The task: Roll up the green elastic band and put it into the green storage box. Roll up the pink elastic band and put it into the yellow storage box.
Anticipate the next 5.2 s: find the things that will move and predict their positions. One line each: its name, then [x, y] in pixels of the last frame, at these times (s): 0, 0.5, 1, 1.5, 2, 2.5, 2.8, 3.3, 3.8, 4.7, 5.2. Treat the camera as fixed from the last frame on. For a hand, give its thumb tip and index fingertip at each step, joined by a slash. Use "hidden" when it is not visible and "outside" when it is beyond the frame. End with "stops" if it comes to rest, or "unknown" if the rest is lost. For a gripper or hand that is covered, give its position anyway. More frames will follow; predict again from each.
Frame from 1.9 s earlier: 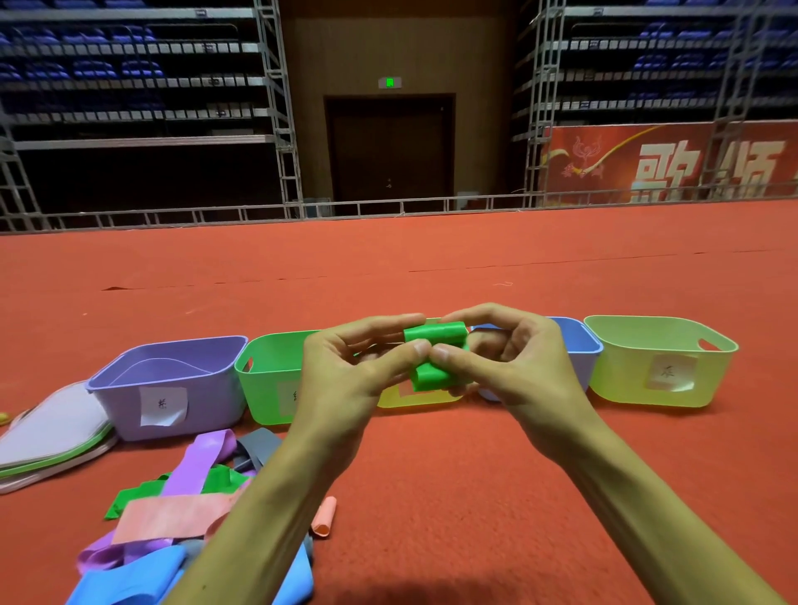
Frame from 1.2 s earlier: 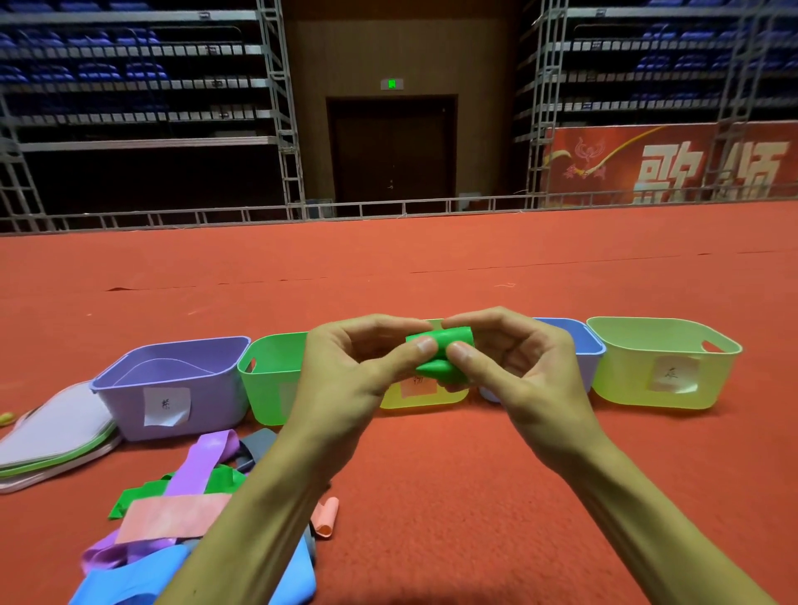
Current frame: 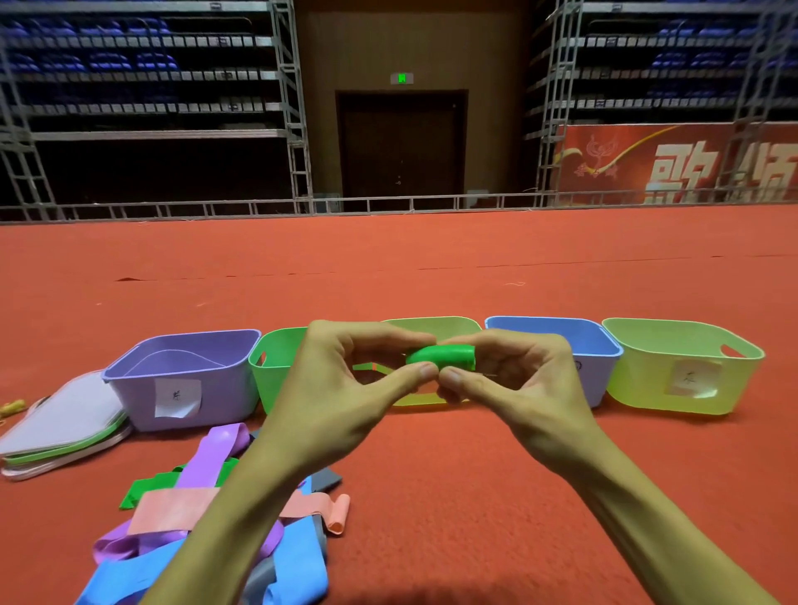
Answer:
green elastic band: [443, 357] [395, 361] [357, 348] [320, 340] [279, 327] [279, 369] [272, 368] [254, 356] hidden hidden hidden
pink elastic band: [312, 506] [312, 506] [312, 506] [312, 506] [312, 506] [312, 506] [312, 506] [312, 506] [309, 508] [399, 455] [432, 380]
left hand: [432, 369]/[436, 340] [389, 366]/[380, 340] [344, 355]/[348, 350] [319, 344]/[319, 342] [246, 348]/[242, 341] [238, 392]/[237, 397] [241, 391]/[241, 398] [206, 388]/[208, 396] [253, 507]/[267, 489] [365, 492]/[356, 498] [362, 399]/[315, 421]
right hand: [446, 376]/[437, 356] [398, 372]/[395, 352] [351, 359]/[355, 347] [329, 345]/[327, 339] [277, 327]/[285, 328] [287, 374]/[288, 363] [285, 372]/[289, 357] [271, 314]/[289, 318] [344, 518]/[344, 508] [515, 399]/[501, 380] [573, 392]/[573, 387]

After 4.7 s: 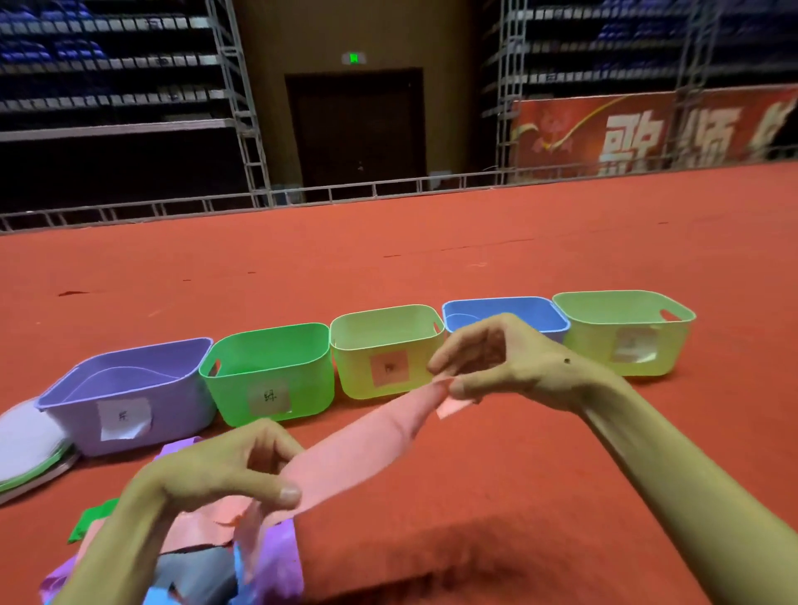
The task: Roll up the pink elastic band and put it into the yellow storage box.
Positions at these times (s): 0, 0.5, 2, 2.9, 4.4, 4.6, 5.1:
pink elastic band: [355, 452] [384, 373] [390, 391] [396, 408] [398, 406] [409, 392] [394, 410]
left hand: [307, 498]/[301, 505] [296, 407]/[252, 433] [387, 284]/[392, 284] [371, 283]/[382, 293] [374, 314]/[374, 293] [369, 303]/[378, 295] [375, 307]/[373, 295]
right hand: [452, 390]/[437, 372] [511, 375]/[510, 370] [406, 275]/[401, 263] [394, 282]/[392, 279] [384, 299]/[381, 297] [387, 303]/[381, 298] [392, 303]/[389, 306]

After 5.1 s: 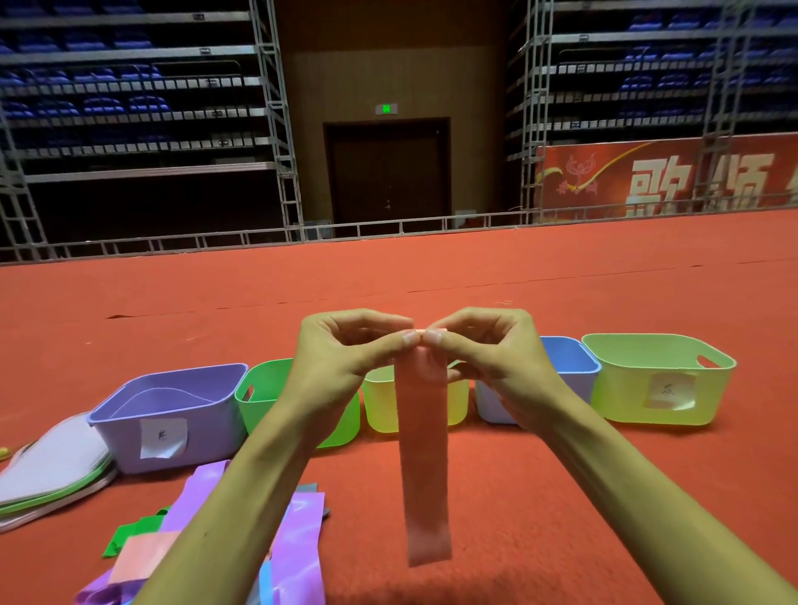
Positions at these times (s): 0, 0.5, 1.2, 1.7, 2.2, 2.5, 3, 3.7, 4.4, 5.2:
pink elastic band: [424, 443] [423, 429] [415, 427] [419, 418] [425, 427] [434, 429] [413, 431] [419, 436] [427, 423] [421, 395]
left hand: [416, 339]/[412, 328] [417, 338]/[423, 338] [411, 341]/[418, 336] [412, 347]/[413, 326] [419, 344]/[419, 330] [420, 345]/[425, 339] [417, 356]/[413, 341] [418, 355]/[417, 338] [419, 343]/[424, 336] [421, 339]/[424, 330]
right hand: [432, 335]/[427, 339] [428, 344]/[428, 331] [424, 345]/[421, 324] [427, 336]/[423, 333] [430, 334]/[428, 331] [438, 339]/[434, 336] [431, 345]/[425, 347] [428, 345]/[425, 342] [436, 344]/[429, 324] [432, 346]/[429, 321]

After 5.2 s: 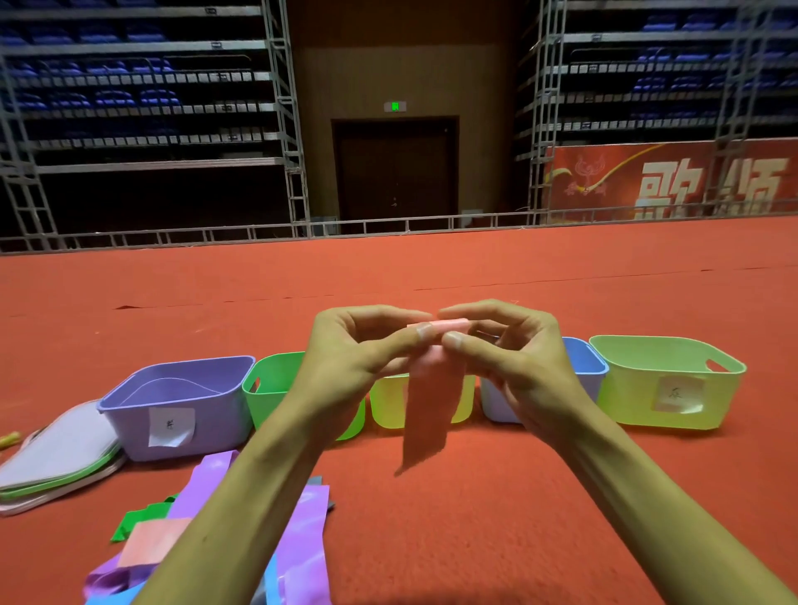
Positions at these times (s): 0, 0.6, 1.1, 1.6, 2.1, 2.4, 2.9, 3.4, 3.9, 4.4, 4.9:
pink elastic band: [433, 389] [439, 386] [445, 390] [433, 389] [450, 381] [438, 386] [453, 378] [444, 385] [454, 382] [451, 378] [457, 362]
left hand: [435, 333]/[437, 324] [428, 328]/[437, 329] [430, 349]/[432, 325] [432, 342]/[432, 336] [442, 342]/[438, 336] [437, 336]/[438, 337] [448, 357]/[441, 326] [437, 345]/[443, 338] [444, 370]/[440, 338] [443, 359]/[446, 344] [448, 370]/[443, 333]
right hand: [445, 340]/[442, 316] [455, 336]/[443, 313] [447, 327]/[446, 332] [456, 343]/[448, 327] [460, 335]/[452, 323] [451, 341]/[446, 325] [449, 333]/[444, 329] [452, 357]/[449, 333] [459, 350]/[447, 343] [462, 366]/[453, 335] [470, 356]/[458, 333]

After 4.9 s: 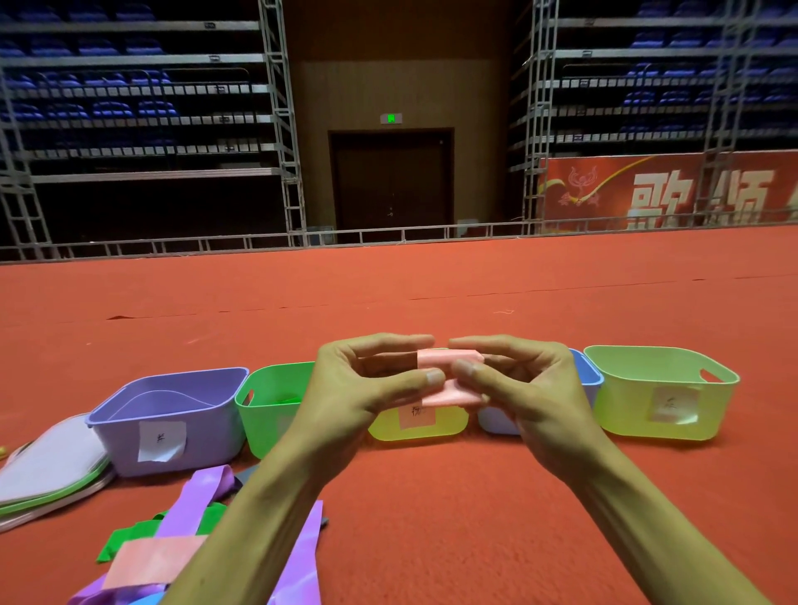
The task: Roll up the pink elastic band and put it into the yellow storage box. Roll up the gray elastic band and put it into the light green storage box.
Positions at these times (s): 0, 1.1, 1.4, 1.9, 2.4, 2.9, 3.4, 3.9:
pink elastic band: [450, 377] [435, 377] [426, 389] [403, 399] [393, 394] [388, 390] [377, 387] hidden
left hand: [441, 385]/[436, 347] [428, 391]/[429, 365] [420, 413]/[414, 381] [389, 416]/[384, 396] [411, 477]/[399, 477] [415, 482]/[403, 488] [414, 488]/[403, 491] [324, 512]/[326, 504]
right hand: [463, 370]/[451, 347] [445, 395]/[437, 362] [436, 403]/[432, 386] [406, 407]/[410, 398] [385, 387]/[398, 377] [385, 396]/[393, 388] [383, 387]/[397, 379] [335, 412]/[340, 426]

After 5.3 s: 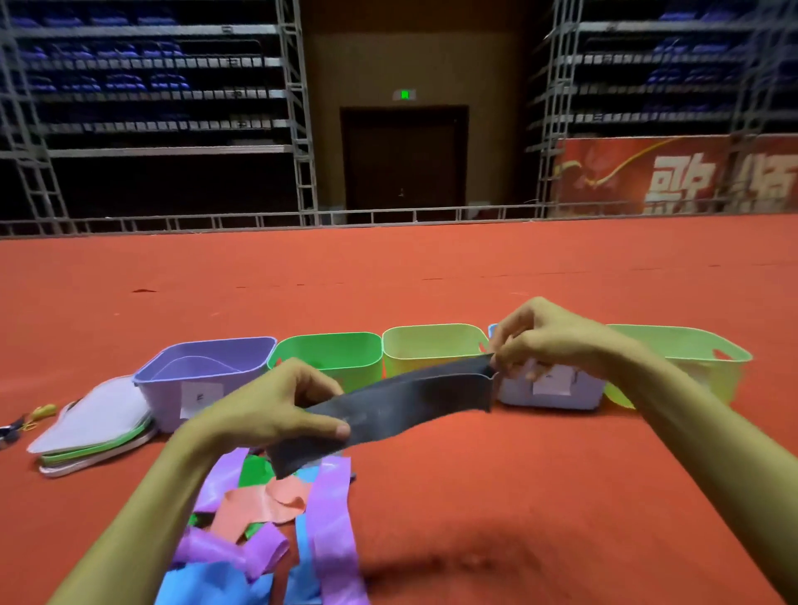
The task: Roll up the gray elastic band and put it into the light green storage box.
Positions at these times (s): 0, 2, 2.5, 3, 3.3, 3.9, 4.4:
gray elastic band: [389, 407] [463, 371] [459, 368] [430, 419] [462, 412] [453, 414] [456, 403]
left hand: [352, 434]/[334, 436] [351, 362]/[357, 352] [356, 331]/[352, 328] [458, 344]/[446, 325] [443, 338]/[435, 322] [445, 324]/[450, 305] [458, 311]/[461, 308]
right hand: [501, 363]/[496, 368] [577, 371]/[571, 357] [571, 391]/[577, 387] [451, 331]/[449, 335] [452, 320]/[438, 315] [470, 317]/[454, 308] [474, 300]/[469, 289]

